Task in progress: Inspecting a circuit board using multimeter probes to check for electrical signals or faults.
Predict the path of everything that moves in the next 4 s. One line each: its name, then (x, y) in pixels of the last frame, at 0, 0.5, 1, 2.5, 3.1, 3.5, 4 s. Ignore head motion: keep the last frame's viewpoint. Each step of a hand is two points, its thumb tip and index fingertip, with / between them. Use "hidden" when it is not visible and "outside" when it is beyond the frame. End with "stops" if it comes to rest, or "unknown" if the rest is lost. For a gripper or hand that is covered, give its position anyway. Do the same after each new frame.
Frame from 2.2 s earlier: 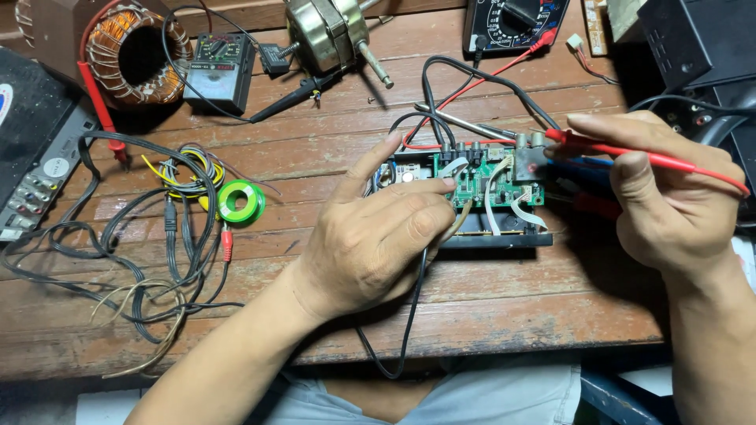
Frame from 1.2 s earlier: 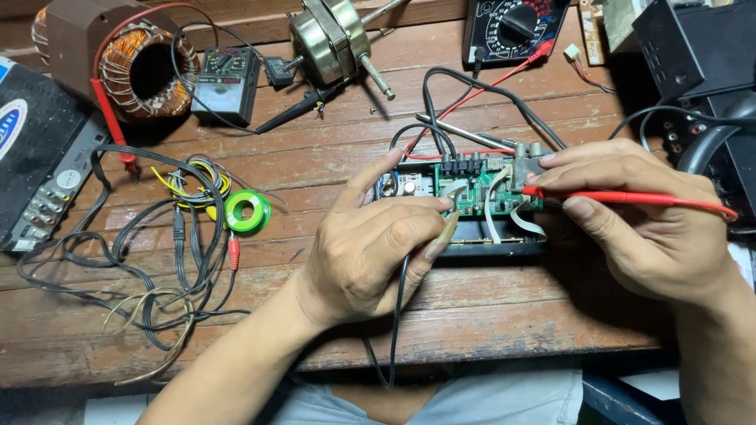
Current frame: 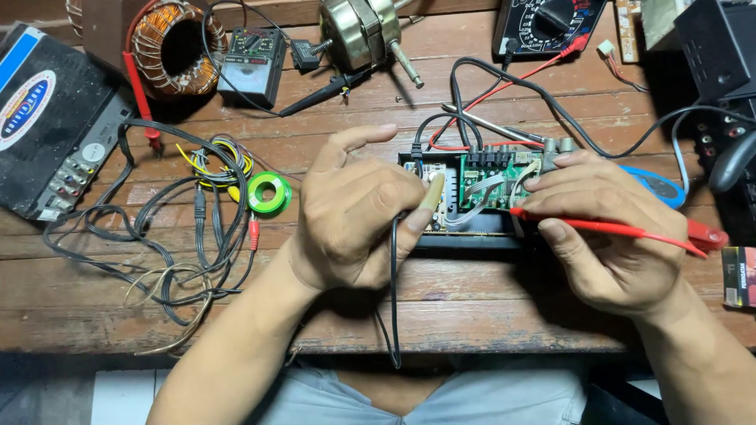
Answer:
red multimeter probe: (573, 223) (561, 223) (558, 228) (547, 228) stops
black multimeter probe: (398, 216) (404, 219) (412, 231) (483, 219) (470, 211) (422, 211) (420, 177)
left hand: (420, 205)/(423, 204) (424, 206)/(422, 215) (438, 221)/(434, 222) (465, 247)/(479, 235) (464, 226)/(472, 217) (438, 210)/(443, 197) (439, 175)/(445, 157)
right hand: (548, 220)/(536, 211) (532, 221)/(520, 209) (527, 225)/(516, 214) (524, 228)/(510, 216) (521, 220)/(510, 212) stops

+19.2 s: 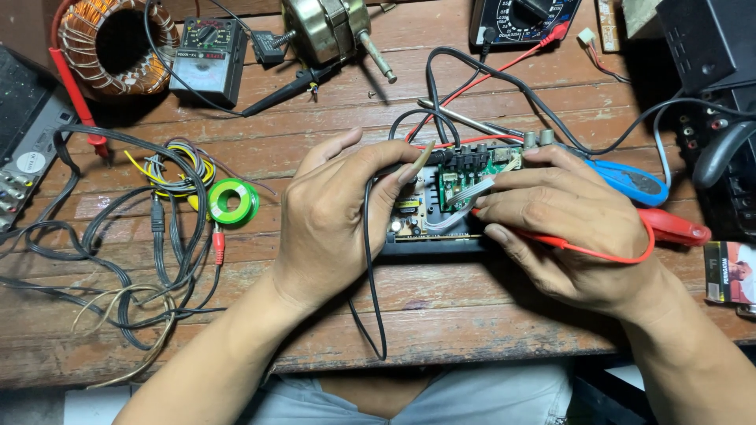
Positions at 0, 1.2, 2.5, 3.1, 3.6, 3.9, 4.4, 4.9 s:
red multimeter probe: (522, 233) (527, 239) (547, 229) (604, 188) (574, 201) stops
right hand: (490, 228)/(481, 217) (484, 232)/(476, 220) (513, 220)/(498, 216) (580, 170)/(558, 178) (546, 191)/(533, 192) (548, 189)/(535, 194) (545, 187)/(533, 189) (545, 188)/(533, 188)

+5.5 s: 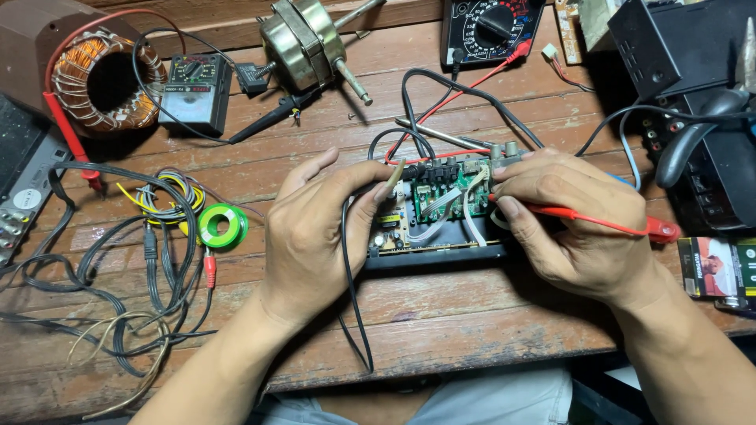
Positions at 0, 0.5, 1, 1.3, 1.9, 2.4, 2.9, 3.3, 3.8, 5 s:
red multimeter probe: (535, 209) (536, 208) (538, 207) (503, 208) (539, 191) (550, 175) (545, 177) (539, 180) (540, 180) (581, 167)
black multimeter probe: (371, 187) (370, 187) (349, 188) (309, 171) (323, 153) (359, 185) (356, 176) stops
open black set-top box with circuit boards: (441, 214) (441, 214) (435, 217) (439, 214) (448, 203) (457, 202) (455, 202) stops
left hand: (378, 187)/(387, 176) (377, 187)/(385, 177) (370, 180)/(374, 167) (326, 164)/(340, 151) (357, 199)/(356, 132) (419, 258)/(362, 141) (429, 244)/(358, 140) (427, 247)/(358, 136) (423, 248)/(359, 134) (418, 248)/(361, 133)
right hand: (505, 199)/(499, 202) (506, 200)/(500, 203) (500, 225)/(495, 204) (466, 273)/(480, 237) (496, 217)/(505, 208) (516, 196)/(520, 192) (513, 197)/(516, 193) (509, 200)/(513, 196) (506, 202)/(512, 198) (543, 164)/(554, 181)

